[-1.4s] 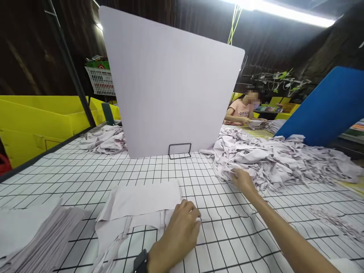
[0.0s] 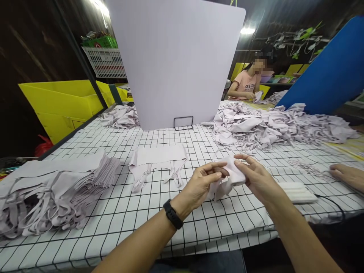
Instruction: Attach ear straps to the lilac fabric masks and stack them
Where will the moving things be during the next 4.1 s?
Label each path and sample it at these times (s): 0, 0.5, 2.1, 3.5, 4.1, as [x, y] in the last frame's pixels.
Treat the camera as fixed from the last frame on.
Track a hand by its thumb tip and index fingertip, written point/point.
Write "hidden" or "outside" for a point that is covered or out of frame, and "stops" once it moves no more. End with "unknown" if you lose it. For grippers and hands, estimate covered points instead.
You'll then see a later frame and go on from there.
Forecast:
lilac fabric piece with straps: [227, 178] [229, 181] [238, 200] [229, 196] [218, 199]
left hand: [226, 176]/[229, 167] [227, 176]/[235, 169] [213, 160]/[215, 156] [170, 204]/[185, 206] [193, 199]/[195, 198]
right hand: [232, 160]/[232, 160] [220, 182]/[221, 167] unknown

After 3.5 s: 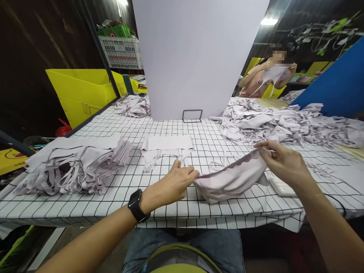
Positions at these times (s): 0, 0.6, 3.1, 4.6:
lilac fabric piece with straps: [232, 179] [221, 184] [244, 217] [213, 176]
left hand: [179, 182]/[191, 185] [198, 182]/[199, 181] [199, 179]/[197, 170] [246, 200]/[253, 193]
right hand: [260, 153]/[254, 151] [236, 166]/[238, 172] [290, 186]/[293, 186] outside

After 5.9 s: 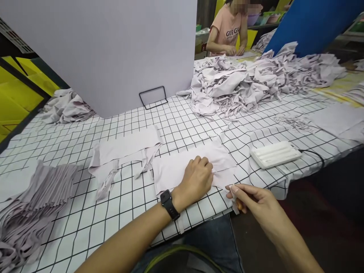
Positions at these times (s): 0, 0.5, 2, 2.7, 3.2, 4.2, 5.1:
lilac fabric piece with straps: [192, 168] [191, 168] [192, 169] [194, 173] [192, 180] [190, 181] [193, 169]
small orange-handled tool: hidden [227, 183] hidden hidden hidden hidden [190, 193]
left hand: [211, 173]/[210, 175] [214, 171]/[214, 177] [212, 171]/[211, 179] [183, 216]/[185, 206] [185, 217]/[184, 207] [183, 237]/[184, 242] [185, 180]/[186, 183]
right hand: [230, 186]/[225, 193] [217, 166]/[220, 178] [210, 171]/[223, 184] [177, 238]/[180, 241] outside [192, 250]/[190, 245] [180, 178]/[188, 187]

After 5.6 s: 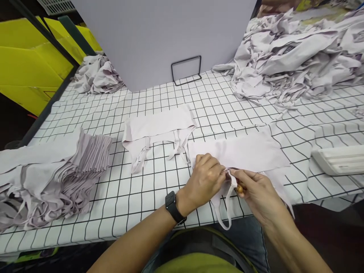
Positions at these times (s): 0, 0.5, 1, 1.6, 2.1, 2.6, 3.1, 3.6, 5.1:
lilac fabric piece with straps: [240, 159] [238, 158] [240, 158] [239, 163] [274, 174] [173, 231] [161, 130] [156, 129] [156, 129]
left hand: [225, 170]/[224, 173] [223, 169]/[221, 176] [220, 174]/[220, 181] [193, 146]/[197, 144] [185, 149]/[182, 149] [43, 201]/[44, 197] [120, 127]/[124, 123] [126, 120]/[130, 113] unknown
right hand: [228, 168]/[231, 177] [221, 170]/[232, 180] [217, 180]/[234, 190] [263, 132]/[268, 135] [361, 144]/outside [228, 142]/[229, 139] [180, 106]/[183, 109] [211, 92]/[215, 88] [335, 249]/[299, 225]

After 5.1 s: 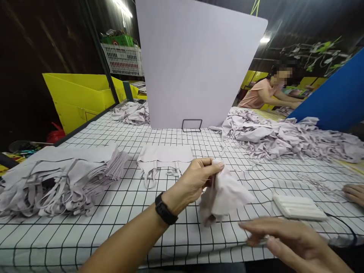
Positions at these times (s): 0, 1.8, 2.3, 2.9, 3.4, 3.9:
lilac fabric piece with straps: [224, 194] hidden [279, 263] [237, 215] [223, 195] [218, 194]
left hand: [234, 165]/[223, 172] outside unknown

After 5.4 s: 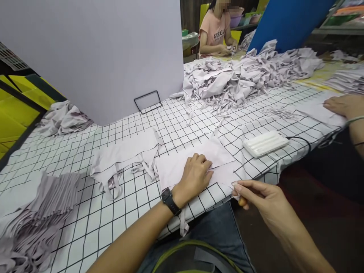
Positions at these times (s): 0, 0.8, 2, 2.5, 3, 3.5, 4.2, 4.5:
lilac fabric piece with straps: [195, 168] [192, 166] [195, 172] [192, 178] [194, 176] [192, 180] [193, 179] [190, 192]
small orange-handled tool: [242, 201] [227, 174] hidden hidden hidden hidden hidden outside
left hand: [211, 171]/[211, 169] [216, 165]/[213, 171] [177, 200]/[179, 204] [169, 227]/[182, 216] [174, 226]/[187, 216] [172, 227]/[186, 214] [170, 225]/[183, 214] [192, 252]/[204, 242]
right hand: [233, 185]/[231, 186] [217, 160]/[221, 169] [182, 222]/[187, 228] [180, 242]/[193, 250] [180, 233]/[188, 227] outside outside outside/[232, 261]

